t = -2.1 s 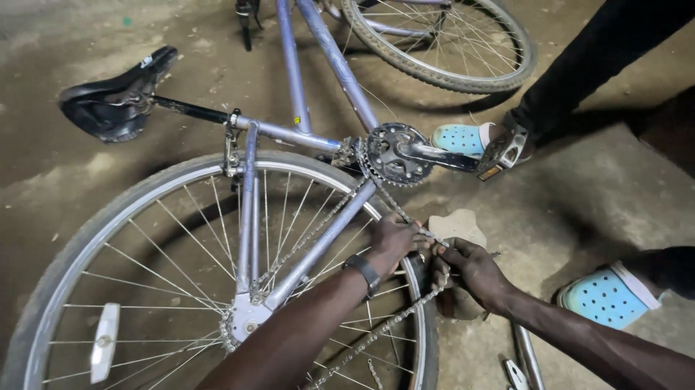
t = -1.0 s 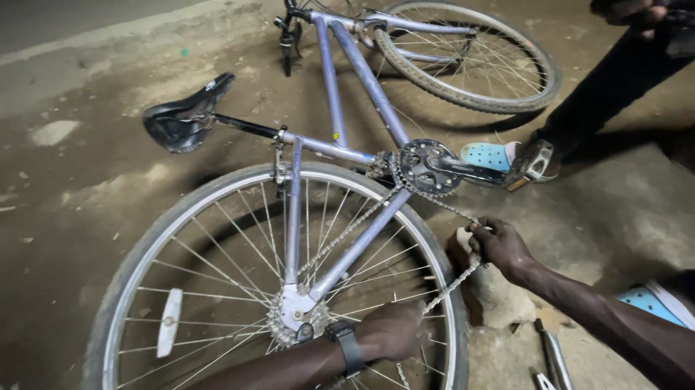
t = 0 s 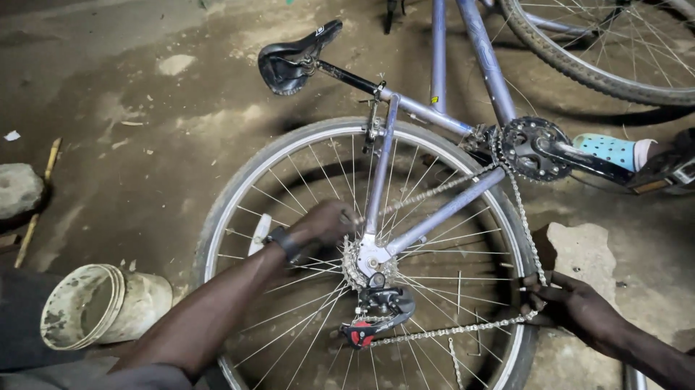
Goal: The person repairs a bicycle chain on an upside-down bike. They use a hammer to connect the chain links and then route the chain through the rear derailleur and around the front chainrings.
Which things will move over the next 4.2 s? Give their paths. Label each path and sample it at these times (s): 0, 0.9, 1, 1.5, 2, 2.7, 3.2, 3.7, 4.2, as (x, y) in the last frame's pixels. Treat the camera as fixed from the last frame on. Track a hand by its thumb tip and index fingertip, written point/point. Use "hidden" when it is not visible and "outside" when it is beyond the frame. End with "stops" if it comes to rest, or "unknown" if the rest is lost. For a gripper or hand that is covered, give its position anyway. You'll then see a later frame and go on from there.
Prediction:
silver bicycle chain: (523, 222) (508, 244) (502, 247) (509, 255) (502, 254) (509, 250) (512, 248) (512, 249) (547, 228)
left hand: (355, 230)/(354, 227) (359, 229)/(360, 228) (363, 223)/(364, 221) (367, 239)/(367, 236) (363, 227)/(363, 227) (350, 242)/(347, 241) (363, 232)/(368, 227) (363, 237)/(367, 235) (400, 209)/(414, 191)
right hand: (542, 286)/(524, 285) (503, 329)/(486, 325) (503, 321)/(488, 327) (512, 326)/(493, 328) (504, 330)/(491, 325) (504, 319)/(498, 308) (522, 313)/(506, 314) (540, 292)/(528, 296) (569, 275)/(561, 279)

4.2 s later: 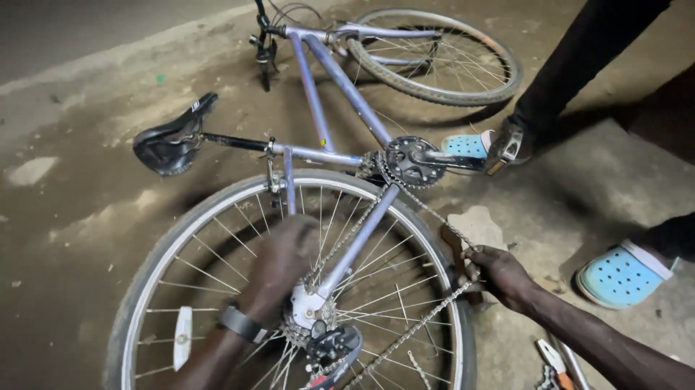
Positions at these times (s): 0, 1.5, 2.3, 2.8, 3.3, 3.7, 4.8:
silver bicycle chain: (440, 219) (441, 187) (433, 176) (421, 163) (427, 189) (424, 181) (381, 188)
lavender bicycle: (352, 160) (352, 160) (347, 159) (355, 158) (363, 150) (358, 155) (374, 147)
left hand: (310, 246)/(318, 226) (454, 240)/(451, 226) (456, 190)/(447, 183) (438, 177)/(430, 169) (465, 199)/(447, 197) (442, 187)/(439, 178) (376, 158)/(379, 156)
right hand: (467, 252)/(464, 258) (453, 199)/(452, 206) (505, 172)/(490, 151) (506, 199)/(475, 186) (499, 176)/(477, 184) (490, 183)/(476, 189) (480, 193)/(489, 202)

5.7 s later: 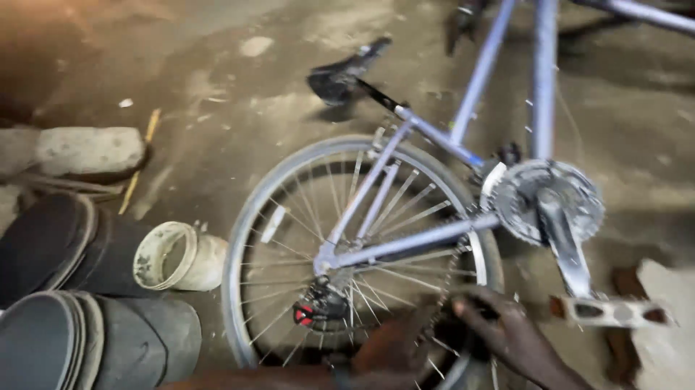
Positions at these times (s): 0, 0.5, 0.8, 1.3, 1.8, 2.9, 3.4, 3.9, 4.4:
silver bicycle chain: (451, 276) (485, 245) (485, 242) (485, 242) (484, 265) (473, 242) (458, 245) (442, 240) (457, 240)
left hand: (423, 348)/(435, 299) (364, 330)/(356, 330) (296, 244)/(334, 266) (349, 230)/(345, 235) (434, 223)/(430, 222) (437, 216)/(435, 212) (435, 211)/(437, 208) (440, 206)/(439, 193) (475, 183)/(467, 187)
right hand: (462, 312)/(459, 296) (490, 289)/(475, 286) (489, 287)/(471, 279) (491, 273)/(481, 257) (510, 235)/(499, 226) (482, 245)/(476, 227) (447, 258)/(440, 260) (424, 251)/(416, 266) (438, 255)/(428, 272)

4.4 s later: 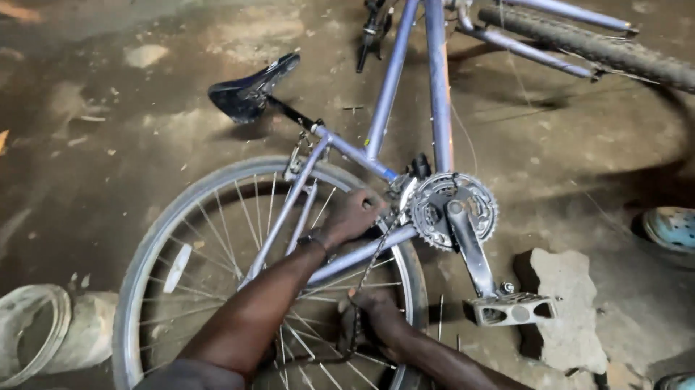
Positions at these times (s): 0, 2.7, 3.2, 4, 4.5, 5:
silver bicycle chain: (369, 269) (442, 264) (519, 256) (456, 301) (462, 269) (468, 268)
right hand: (351, 291)/(342, 311) (502, 348)/(486, 315) (573, 281)/(572, 276) (528, 214)/(527, 211) (514, 199)/(516, 198) (515, 198)/(520, 203)

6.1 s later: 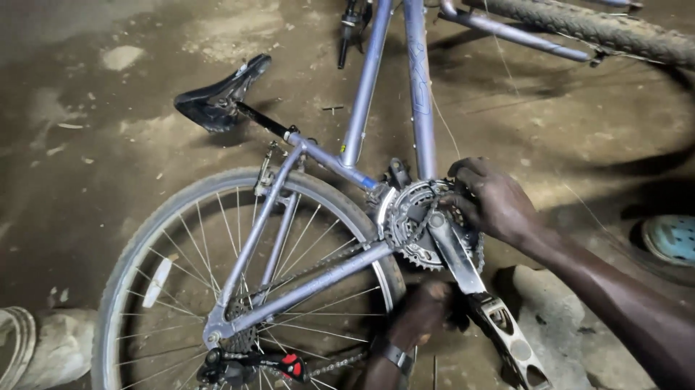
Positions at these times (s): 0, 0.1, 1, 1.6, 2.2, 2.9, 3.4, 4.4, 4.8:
silver bicycle chain: (434, 271) (432, 273) (358, 246) (359, 245) (415, 303) (417, 302) (420, 312) (415, 315) (411, 313)
left hand: (448, 302)/(458, 293) (459, 300)/(465, 303) (470, 319)/(476, 329) (444, 309)/(452, 304) (380, 213)/(375, 209) (397, 196)/(378, 222) (403, 198)/(376, 217) (400, 200)/(382, 209) (400, 201)/(377, 215)
right hand: (441, 201)/(454, 183) (433, 199)/(445, 186) (430, 223)/(431, 210) (409, 217)/(420, 201) (414, 219)/(430, 208) (420, 220)/(425, 209) (430, 236)/(427, 218) (407, 223)/(409, 215) (401, 234)/(402, 225)

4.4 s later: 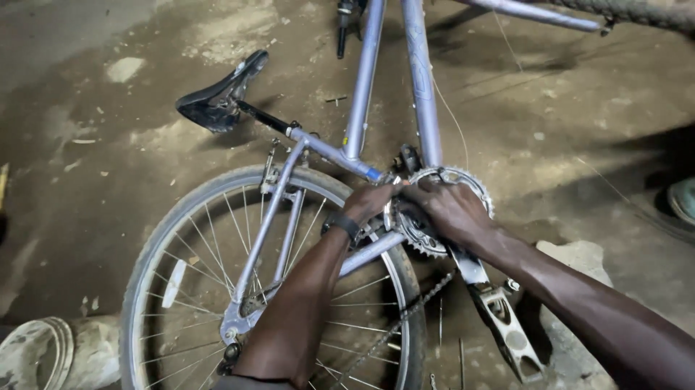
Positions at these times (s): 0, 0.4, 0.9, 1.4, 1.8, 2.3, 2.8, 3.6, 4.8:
silver bicycle chain: (426, 297) (421, 295) (407, 289) (409, 299) (408, 294) (405, 280) (401, 276) (459, 255) (407, 262)
left hand: (403, 182)/(386, 192) (402, 183)/(381, 199) (389, 198)/(384, 202) (397, 198)/(377, 211) (396, 200)/(377, 214) (396, 190)/(369, 208) (393, 191)/(369, 205) (390, 189)/(375, 214) (392, 189)/(375, 209)
right hand: (410, 205)/(413, 196) (405, 217)/(406, 207) (408, 198)/(414, 190) (410, 201)/(420, 189) (422, 198)/(424, 186) (474, 271)/(463, 272) (444, 280)/(434, 279) (504, 211)/(498, 216) (487, 162)/(484, 177)

